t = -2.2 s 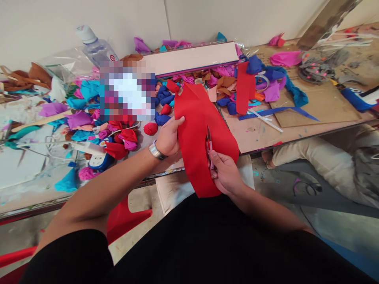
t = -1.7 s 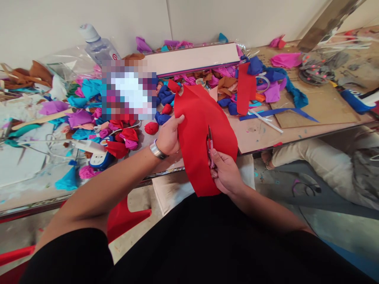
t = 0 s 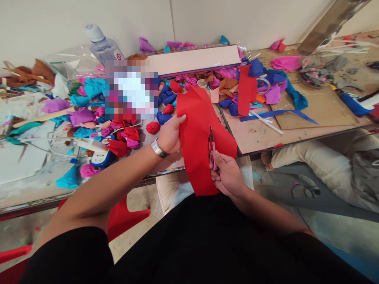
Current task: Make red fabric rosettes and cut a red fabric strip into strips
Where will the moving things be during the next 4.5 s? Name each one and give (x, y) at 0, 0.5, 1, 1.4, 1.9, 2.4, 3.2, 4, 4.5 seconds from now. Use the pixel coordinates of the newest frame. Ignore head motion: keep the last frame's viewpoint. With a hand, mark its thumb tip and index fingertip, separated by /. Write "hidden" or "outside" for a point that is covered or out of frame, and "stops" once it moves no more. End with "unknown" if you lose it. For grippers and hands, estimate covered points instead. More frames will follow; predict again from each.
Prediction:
right hand: (214, 149)/(212, 166) (213, 148)/(212, 166) (214, 149)/(212, 165) (214, 149)/(212, 165) (215, 144)/(212, 159) (215, 143)/(212, 158) (212, 152)/(207, 160) (214, 148)/(207, 155) (213, 146)/(207, 152)

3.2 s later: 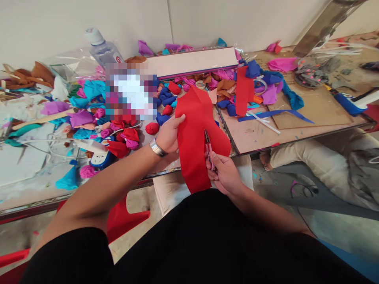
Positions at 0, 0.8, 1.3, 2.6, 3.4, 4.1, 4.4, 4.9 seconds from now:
left hand: (189, 115)/(191, 113) (189, 120)/(190, 114) stops
right hand: (210, 151)/(206, 160) (212, 148)/(206, 155) (211, 146)/(205, 152) (211, 142)/(206, 152) (209, 143)/(208, 153) (210, 144)/(205, 151) stops

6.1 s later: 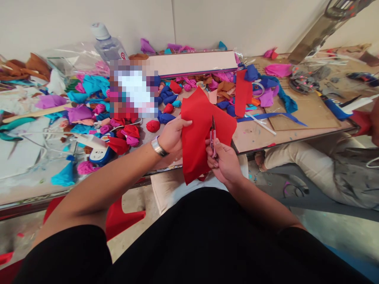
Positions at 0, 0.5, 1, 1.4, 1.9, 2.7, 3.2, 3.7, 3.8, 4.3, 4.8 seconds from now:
wide red fabric strip: (202, 131) (202, 131) (202, 131) (199, 126) (199, 125) (198, 124) stops
pink-handled scissors: (213, 137) (213, 138) (213, 137) (210, 143) stops
left hand: (194, 123)/(197, 111) (194, 123)/(195, 114) (193, 123)/(196, 113) (186, 108)/(195, 109) (192, 116)/(190, 104) (191, 116)/(189, 103) (190, 116)/(187, 102) (191, 116)/(189, 103) stops
right hand: (215, 138)/(207, 144) (215, 138)/(207, 144) (214, 138)/(207, 144) (212, 143)/(205, 149) stops

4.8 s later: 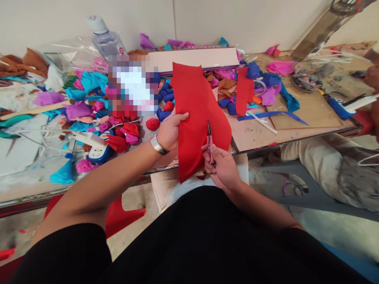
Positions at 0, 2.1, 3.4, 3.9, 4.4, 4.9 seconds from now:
pink-handled scissors: (210, 141) (214, 135) (213, 136) (214, 134) (214, 131) (211, 137)
right hand: (211, 144)/(202, 149) (215, 136)/(205, 142) (216, 137)/(205, 143) (216, 135)/(206, 141) (216, 132)/(205, 139) (213, 138)/(203, 145)

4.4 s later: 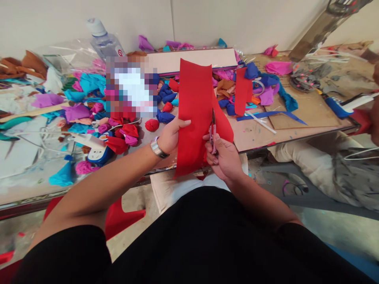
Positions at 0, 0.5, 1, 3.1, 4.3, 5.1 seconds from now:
pink-handled scissors: (213, 132) (210, 138) (210, 137) (211, 135) (213, 133) (210, 139)
right hand: (214, 133)/(204, 139) (212, 139)/(202, 145) (212, 139)/(203, 145) (213, 137)/(204, 143) (214, 135)/(205, 141) (212, 142)/(202, 147)

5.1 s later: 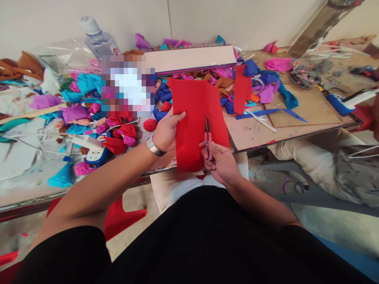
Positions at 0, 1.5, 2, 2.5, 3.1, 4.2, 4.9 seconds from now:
pink-handled scissors: (208, 138) (209, 134) (211, 131) (212, 130) (212, 128) (214, 124) (210, 131)
left hand: (187, 112)/(186, 97) (191, 115)/(190, 100) (192, 117)/(193, 104) unknown
right hand: (210, 141)/(200, 146) (211, 136)/(202, 143) (213, 133)/(203, 141) (214, 132)/(203, 138) (214, 130)/(203, 136) (216, 124)/(205, 133) (212, 132)/(202, 139)

